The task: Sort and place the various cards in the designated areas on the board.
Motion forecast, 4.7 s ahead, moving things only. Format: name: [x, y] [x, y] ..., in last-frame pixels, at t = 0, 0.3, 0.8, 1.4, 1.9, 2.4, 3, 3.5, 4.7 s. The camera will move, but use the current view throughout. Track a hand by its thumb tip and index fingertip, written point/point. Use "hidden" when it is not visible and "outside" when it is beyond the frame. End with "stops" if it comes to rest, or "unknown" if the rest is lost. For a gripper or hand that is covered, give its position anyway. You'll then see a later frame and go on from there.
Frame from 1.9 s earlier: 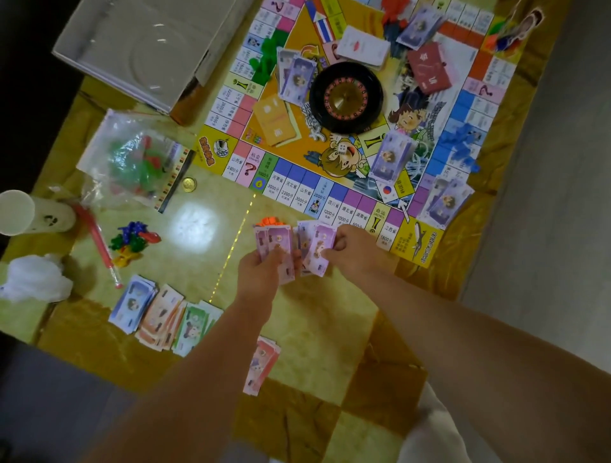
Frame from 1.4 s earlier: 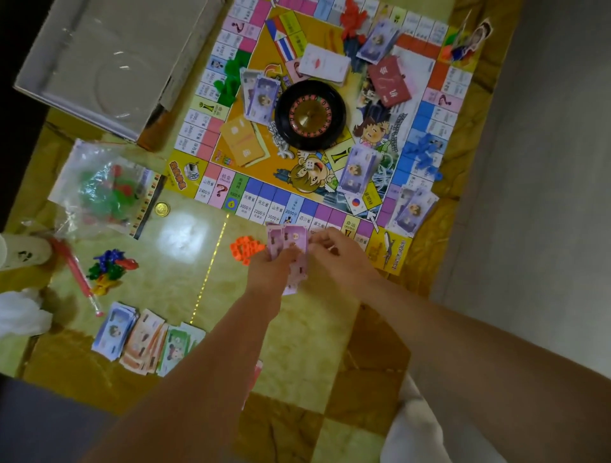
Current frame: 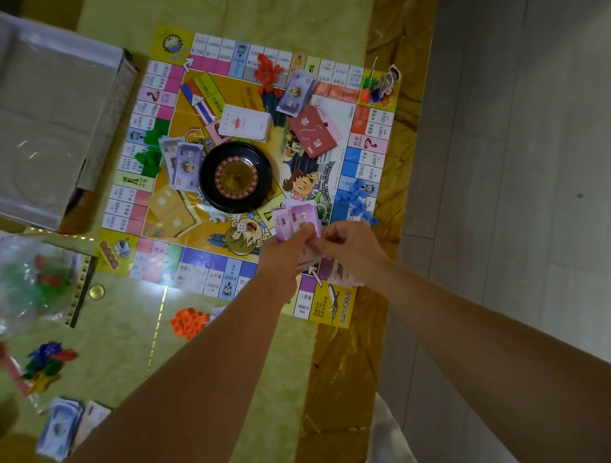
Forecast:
stack of purple play money: [296, 225] [281, 178] [261, 123] [242, 124] [167, 169] [150, 204] [198, 278] [231, 363] [276, 352]
purple play banknote: hidden [313, 171] [300, 93] stops
purple play banknote: hidden hidden hidden hidden [202, 144] [187, 161] stops
left hand: [311, 229]/[309, 234] [289, 189]/[301, 190] [265, 123]/[273, 120] [251, 124]/[254, 120] [172, 172]/[177, 168] [154, 203]/[161, 196] [202, 284]/[211, 286] [224, 375]/[222, 373] [280, 349]/[292, 366]
right hand: [312, 241]/[317, 245] [318, 181]/[318, 191] [301, 96]/[310, 95] [252, 121]/[260, 118] [206, 144]/[210, 146] [185, 163]/[190, 150] [192, 268]/[187, 259] [243, 362]/[245, 358] [277, 350]/[264, 320]

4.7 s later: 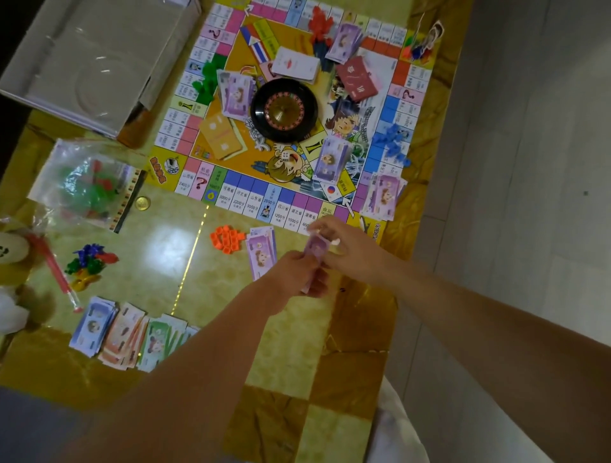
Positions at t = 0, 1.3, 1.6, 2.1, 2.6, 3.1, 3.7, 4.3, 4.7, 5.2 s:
stack of purple play money: [314, 258] [332, 156] stops
stack of pink play money: [222, 370] [222, 370] [222, 370] [222, 370] [216, 370] [211, 376] [211, 378] [252, 333] [300, 281] [301, 264]
left hand: [317, 257]/[328, 271] [323, 182]/[333, 165] [324, 180]/[333, 163] [267, 240]/[272, 243] [201, 364]/[201, 362] [196, 360]/[202, 353] [198, 358]/[202, 353] [255, 323]/[244, 331] [306, 276]/[313, 278] [307, 269]/[315, 260]
right hand: [316, 255]/[306, 228] [347, 147]/[346, 147] [350, 163]/[337, 151] [313, 238]/[304, 235] [216, 375]/[232, 333] [227, 375]/[231, 353] [226, 372]/[222, 349] [254, 332]/[276, 297] [310, 284]/[308, 277] [316, 261]/[316, 254]

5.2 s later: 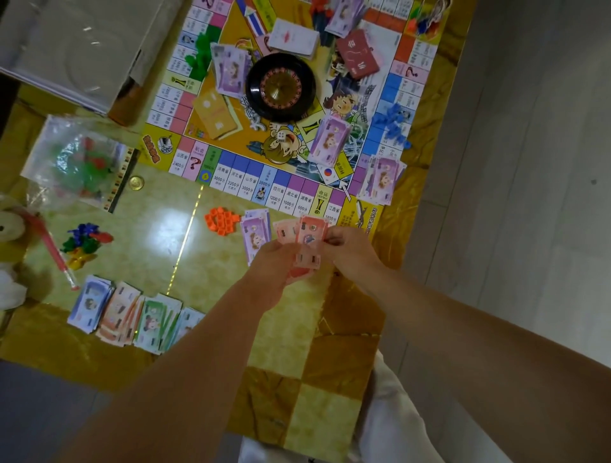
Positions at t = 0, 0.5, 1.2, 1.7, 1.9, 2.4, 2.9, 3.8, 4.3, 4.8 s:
stack of pink play money: [294, 247] [209, 249] [257, 232] [350, 180] [360, 175] [364, 149] [349, 87] outside outside outside
pink play banknote: [310, 242] [258, 238] stops
pink play banknote: hidden hidden hidden hidden hidden hidden [354, 105] [341, 23] [341, 32] [347, 2]
small pile of blue and purple play money: [345, 16] [345, 16] [345, 16] [345, 16] [345, 16] [345, 16] [345, 16] [345, 16] [344, 25] outside
left hand: [300, 252]/[309, 243] [224, 254]/[232, 246] [269, 235]/[278, 226] [347, 189]/[356, 193] [355, 187]/[366, 187] [364, 157]/[360, 162] [342, 111]/[351, 113] [318, 1]/[326, 10] [313, 13]/[314, 17] outside/[321, 3]
right hand: [310, 244]/[311, 238] [258, 235]/[264, 231] [279, 226]/[282, 221] [392, 181]/[401, 177] [391, 184]/[399, 178] [360, 153]/[365, 153] [367, 100]/[367, 101] [352, 7]/outside [350, 21]/[367, 4] [345, 2]/outside

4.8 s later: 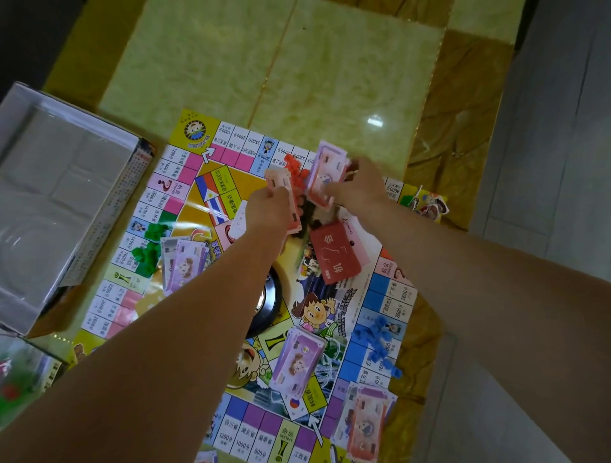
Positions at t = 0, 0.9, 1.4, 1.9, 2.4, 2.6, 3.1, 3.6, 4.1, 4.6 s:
stack of pink play money: [284, 198] [322, 155] [298, 199] [226, 281] [124, 323] [130, 321] [149, 373] [151, 441] outside outside
pink play banknote: [326, 176] [350, 134] stops
pink play banknote: hidden hidden hidden hidden [182, 280] [185, 268] stops
small pile of blue and purple play money: [327, 174] [349, 133] [349, 134] [349, 134] [349, 134] [349, 134] [349, 134] [349, 134] [349, 134] hidden
left hand: [277, 193]/[291, 192] [321, 157]/[333, 151] [304, 196]/[308, 198] [221, 285]/[233, 277] [120, 313]/[140, 312] [130, 318]/[144, 313] [155, 364]/[167, 363] outside outside outside
right hand: [320, 189]/[339, 171] [361, 143]/[387, 139] [303, 178]/[311, 184] [234, 267]/[247, 269] [190, 276]/[193, 279] [185, 263]/[190, 257] [143, 355]/[140, 338] [154, 432]/[168, 403] outside outside

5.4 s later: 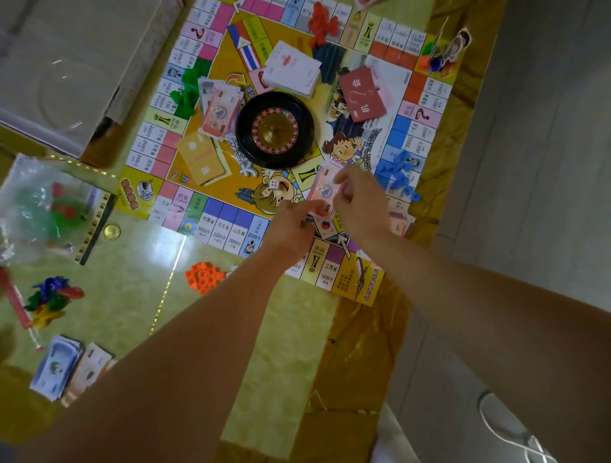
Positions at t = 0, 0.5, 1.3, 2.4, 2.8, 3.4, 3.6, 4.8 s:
stack of teal play money: [167, 406] [167, 406] [167, 406] [161, 409] [172, 415] [181, 404] [194, 402] [195, 337]
left hand: [299, 224]/[325, 210] [268, 278]/[273, 273] [139, 408]/[139, 398] [136, 416]/[141, 396] [158, 419]/[163, 404] [175, 407]/[165, 422] [189, 397]/[193, 407] [205, 337]/[207, 322]
right hand: [339, 194]/[337, 178] [297, 278]/[290, 279] [173, 415]/[189, 388] [158, 420]/[183, 376] [175, 418]/[187, 383] [175, 398]/[190, 385] [198, 394]/[206, 382] [250, 298]/[268, 281]

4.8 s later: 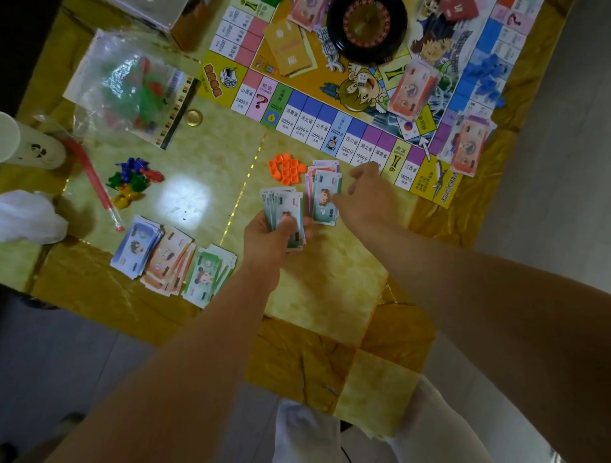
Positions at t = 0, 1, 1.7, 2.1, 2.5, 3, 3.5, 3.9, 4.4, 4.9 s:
stack of teal play money: [284, 217] [421, 127] [455, 90] [456, 27] outside outside outside outside outside [267, 13]
teal play banknote: hidden hidden hidden [468, 48] outside outside outside stops
teal play banknote: hidden hidden hidden hidden hidden hidden hidden outside outside [318, 6]
left hand: [292, 218]/[294, 206] [429, 130]/[434, 128] [471, 104]/[469, 96] [459, 37]/[470, 36] outside outside outside outside outside [268, 22]/[272, 11]
right hand: [330, 193]/[350, 176] [474, 130]/[481, 149] [470, 90]/[476, 99] [480, 30]/[474, 56] outside outside outside outside outside outside

